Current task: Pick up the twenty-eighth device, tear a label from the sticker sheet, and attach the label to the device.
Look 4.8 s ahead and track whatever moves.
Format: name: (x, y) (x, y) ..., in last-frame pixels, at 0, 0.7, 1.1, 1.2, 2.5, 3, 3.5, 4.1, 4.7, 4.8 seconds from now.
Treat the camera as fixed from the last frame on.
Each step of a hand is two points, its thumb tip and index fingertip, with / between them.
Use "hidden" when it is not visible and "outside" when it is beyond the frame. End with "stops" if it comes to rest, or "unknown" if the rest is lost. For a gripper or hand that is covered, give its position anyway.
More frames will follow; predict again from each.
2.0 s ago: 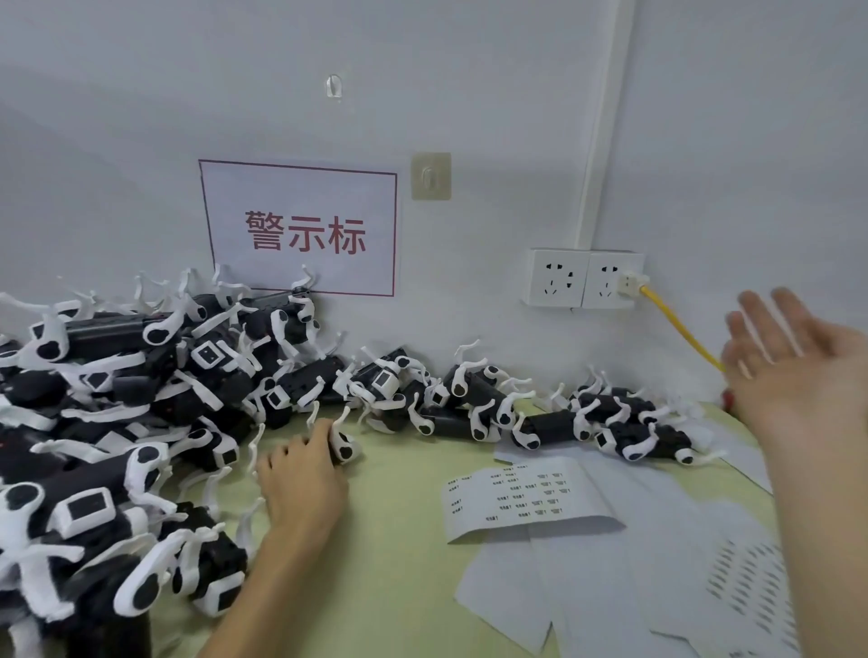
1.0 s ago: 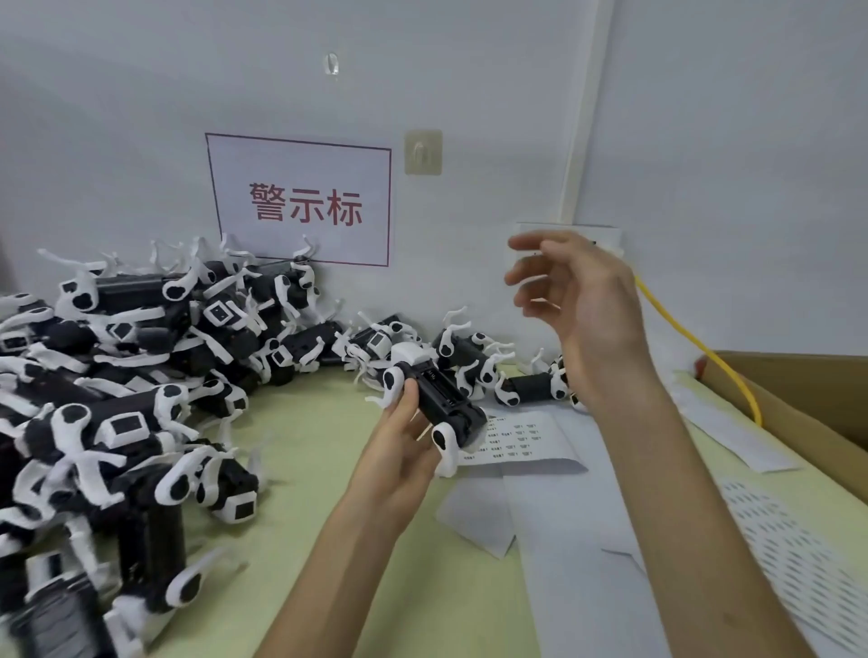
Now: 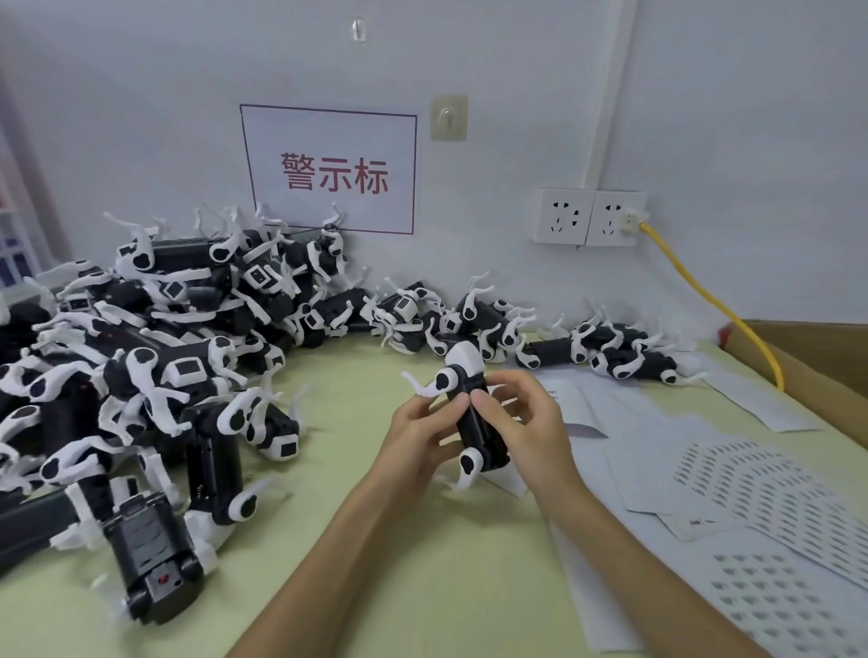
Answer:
black and white robot dog toy: (475, 414) (462, 405) (452, 397) (450, 397) (444, 394) (410, 401) (412, 400) (426, 398) stops
curled white sticker sheet: (567, 407) (567, 407) (567, 407) (567, 407) (532, 365) (471, 386) (471, 433) (482, 464) (492, 462) (500, 465)
left hand: (468, 397)/(481, 385) (442, 377)/(487, 383) (441, 381)/(448, 390) (438, 382)/(449, 397) (451, 382)/(461, 382) (453, 393)/(444, 387) (453, 401)/(443, 400) (471, 407)/(462, 399) (475, 408)/(457, 402) (478, 412)/(458, 402)
right hand: (473, 392)/(481, 383) (478, 397)/(467, 376) (445, 431)/(454, 376) (440, 433)/(455, 377) (546, 394)/(526, 368) (470, 417)/(455, 391) (475, 407)/(457, 400) (475, 406)/(476, 383) (479, 407)/(473, 398) (481, 408)/(474, 401)

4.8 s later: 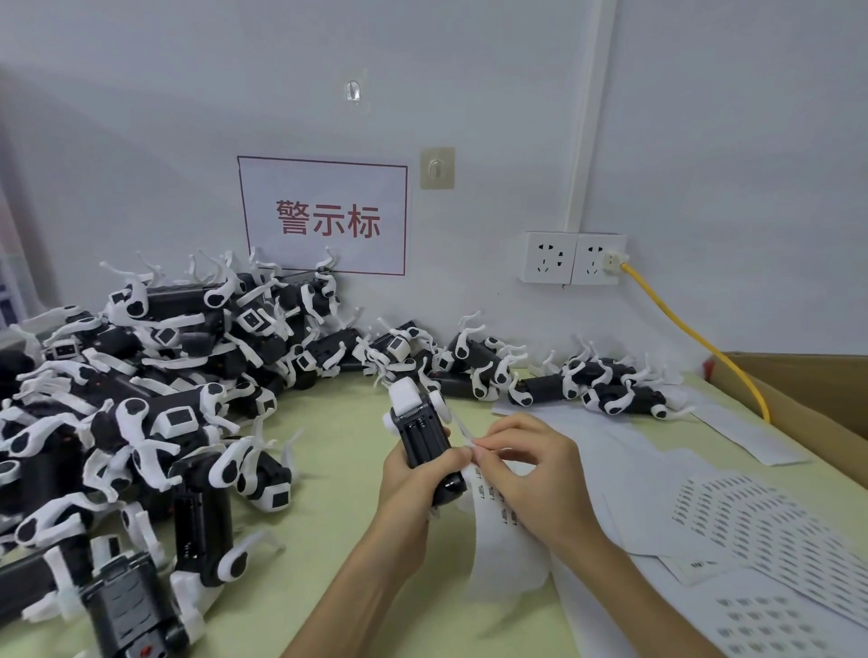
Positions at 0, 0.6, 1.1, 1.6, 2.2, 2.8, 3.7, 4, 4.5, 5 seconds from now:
black and white robot dog toy: (425, 441) (402, 444) (420, 432) (424, 436) (436, 439) (439, 419) (426, 413) (423, 415) stops
small warning label: hidden (497, 415) (478, 407) (478, 434) (500, 425) (512, 386) (447, 420) stops
left hand: (475, 457)/(455, 445) (449, 442)/(432, 437) (470, 443)/(450, 434) (476, 444)/(466, 434) (407, 399)/(457, 414) (442, 422)/(446, 419) (437, 418)/(460, 421) (441, 424)/(450, 425) (443, 425)/(445, 425) (441, 429)/(441, 432)
right hand: (478, 452)/(470, 445) (500, 429)/(494, 419) (486, 444)/(476, 407) (475, 439)/(477, 432) (497, 427)/(499, 430) (472, 433)/(507, 380) (465, 485)/(436, 431) (463, 488)/(430, 432) (464, 483)/(429, 432) (460, 479)/(425, 436)

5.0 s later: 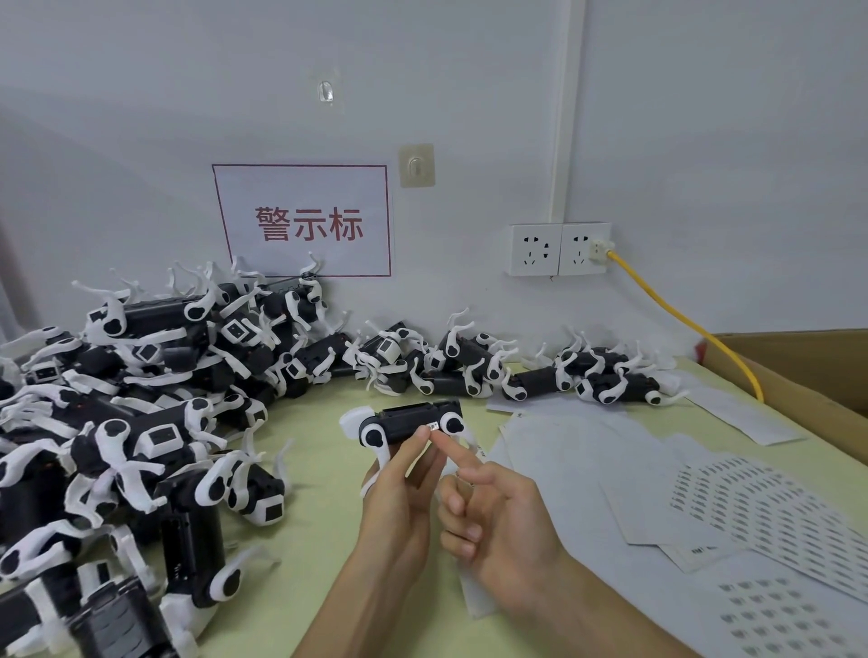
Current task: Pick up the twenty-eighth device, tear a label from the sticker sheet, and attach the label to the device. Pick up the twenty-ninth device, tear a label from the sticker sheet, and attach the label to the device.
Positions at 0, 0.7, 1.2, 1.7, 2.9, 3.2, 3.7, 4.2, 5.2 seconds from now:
black and white robot dog toy: (410, 421) (401, 427) (375, 420) (420, 420) outside hidden hidden hidden hidden
black and white robot dog toy: (254, 491) (254, 491) (254, 491) (254, 491) (254, 491) (282, 464) (316, 454) (473, 455) (428, 426)
translucent plastic cover: hidden hidden hidden hidden hidden hidden hidden (483, 460) (434, 418)
left hand: (432, 431)/(434, 433) (420, 433)/(412, 450) (392, 424)/(395, 429) (421, 418)/(446, 432) (347, 453)/(331, 417) (335, 477)/(353, 451) (373, 467)/(383, 467) (442, 447)/(453, 462) (432, 413)/(453, 421)
right hand: (452, 481)/(416, 439) (449, 477)/(413, 443) (459, 469)/(416, 443) (467, 439)/(462, 406) (823, 409)/(767, 396) (688, 380)/(655, 366) (592, 387)/(571, 385) (508, 415)/(478, 440) (471, 476)/(442, 418)

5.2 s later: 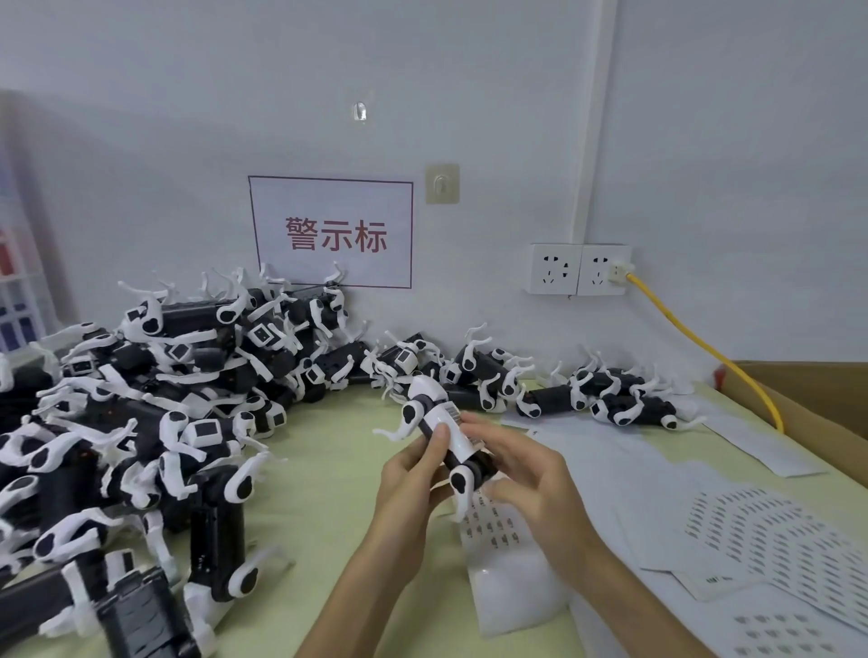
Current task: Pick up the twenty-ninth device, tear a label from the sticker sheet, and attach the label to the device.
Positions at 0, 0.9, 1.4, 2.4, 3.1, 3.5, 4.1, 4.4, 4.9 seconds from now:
black and white robot dog toy: (449, 437) (483, 463) (486, 471) (478, 466) (449, 436) (459, 441) (460, 441) (460, 437) (495, 465)
translucent plastic cover: (452, 430) (490, 447) (492, 453) (494, 456) (537, 351) hidden hidden hidden hidden
left hand: (450, 425)/(469, 434) (486, 465)/(490, 457) (486, 463)/(492, 465) (472, 466)/(478, 469) (436, 430)/(452, 440) (446, 431)/(466, 440) (461, 447)/(477, 438) (461, 440)/(479, 437) (483, 465)/(507, 464)
right hand: (486, 490)/(460, 431) (470, 476)/(478, 440) (479, 481)/(474, 443) (474, 485)/(484, 446) (593, 373)/(554, 364) (482, 451)/(468, 436) (488, 446)/(479, 436) (482, 455)/(477, 438) (503, 427)/(486, 448)

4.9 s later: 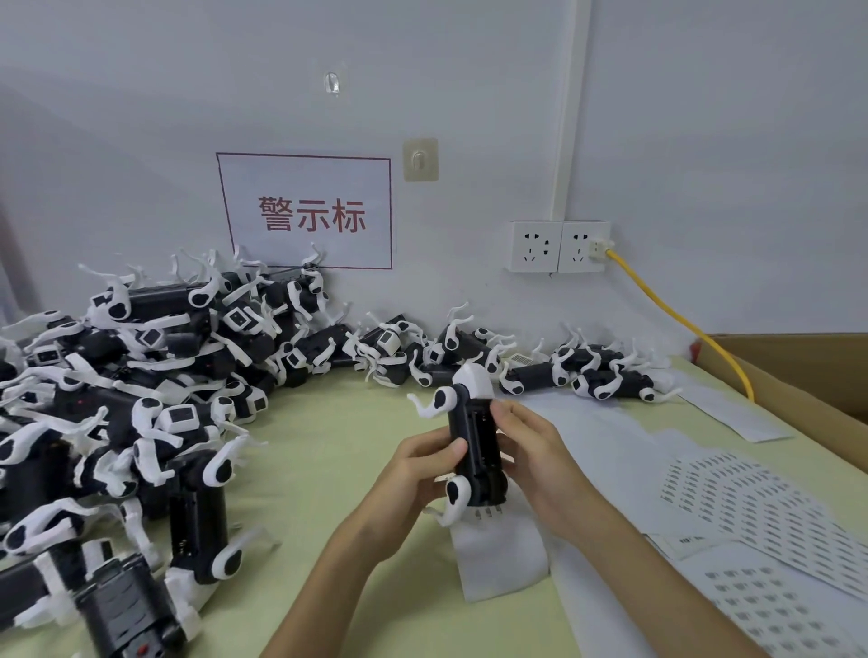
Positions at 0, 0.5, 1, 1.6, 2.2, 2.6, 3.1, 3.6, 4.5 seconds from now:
black and white robot dog toy: (476, 438) (411, 415) (406, 410) (421, 408) (440, 417) (454, 428) (447, 427) (423, 421) (407, 418)
curled white sticker sheet: (494, 525) (494, 525) (486, 478) (491, 466) (488, 478) (487, 502) (476, 495) (465, 470) (464, 463)
small warning label: hidden hidden hidden hidden hidden hidden hidden (497, 426) (472, 430)
left hand: (465, 440)/(489, 438) (408, 404)/(424, 424) (396, 402)/(406, 389) (407, 402)/(443, 402) (422, 413)/(460, 415) (439, 421)/(474, 430) (437, 419)/(469, 431) (414, 415)/(442, 427) (394, 391)/(439, 420)
right hand: (485, 402)/(469, 424) (484, 444)/(490, 433) (494, 438)/(487, 422) (481, 434)/(478, 423) (466, 449)/(473, 444) (475, 452)/(492, 474) (478, 451)/(482, 471) (503, 432)/(498, 451) (473, 427)/(482, 440)

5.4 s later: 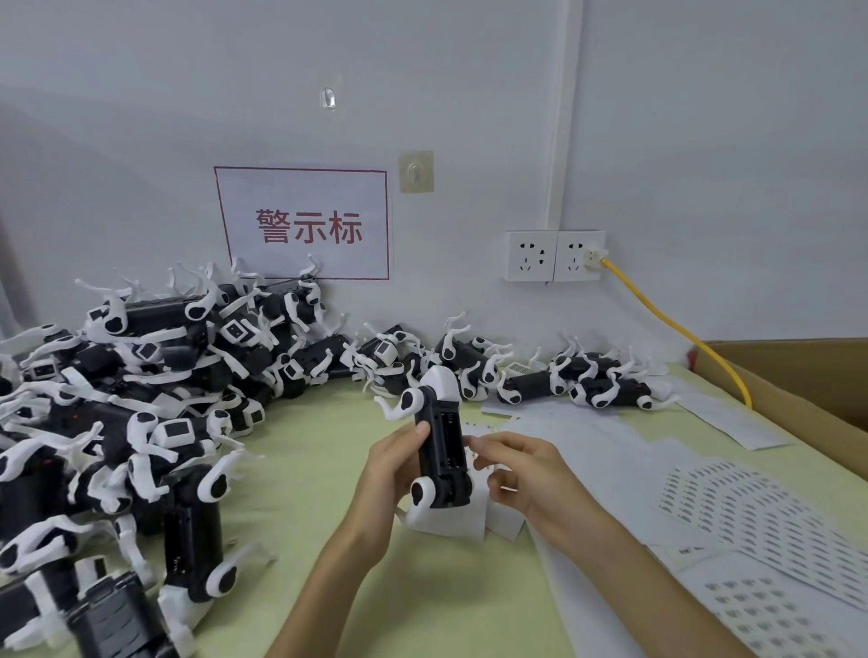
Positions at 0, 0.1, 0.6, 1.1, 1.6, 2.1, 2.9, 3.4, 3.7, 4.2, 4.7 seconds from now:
black and white robot dog toy: (441, 440) (445, 444) (407, 417) (401, 411) (409, 410) (405, 411) (402, 413) (395, 416) (390, 418) (371, 407) (394, 411)
small warning label: (467, 438) (471, 441) (479, 419) (412, 440) (432, 418) (428, 420) (424, 422) (417, 426) (412, 427) hidden hidden
left hand: (429, 419)/(458, 428) (433, 424)/(459, 434) (413, 417)/(402, 429) (412, 420)/(419, 426) (427, 423)/(430, 409) (428, 427)/(428, 416) (424, 428)/(421, 425) (414, 426)/(419, 436) (405, 427)/(409, 436) (385, 412)/(396, 412) (404, 416)/(415, 436)
right hand: (468, 443)/(462, 451) (468, 446)/(469, 457) (486, 420)/(480, 421) (432, 487)/(403, 445) (449, 462)/(423, 426) (449, 460)/(421, 428) (445, 464)/(415, 432) (439, 462)/(411, 431) (439, 460)/(406, 434) (474, 451)/(437, 433) (479, 443)/(457, 435)

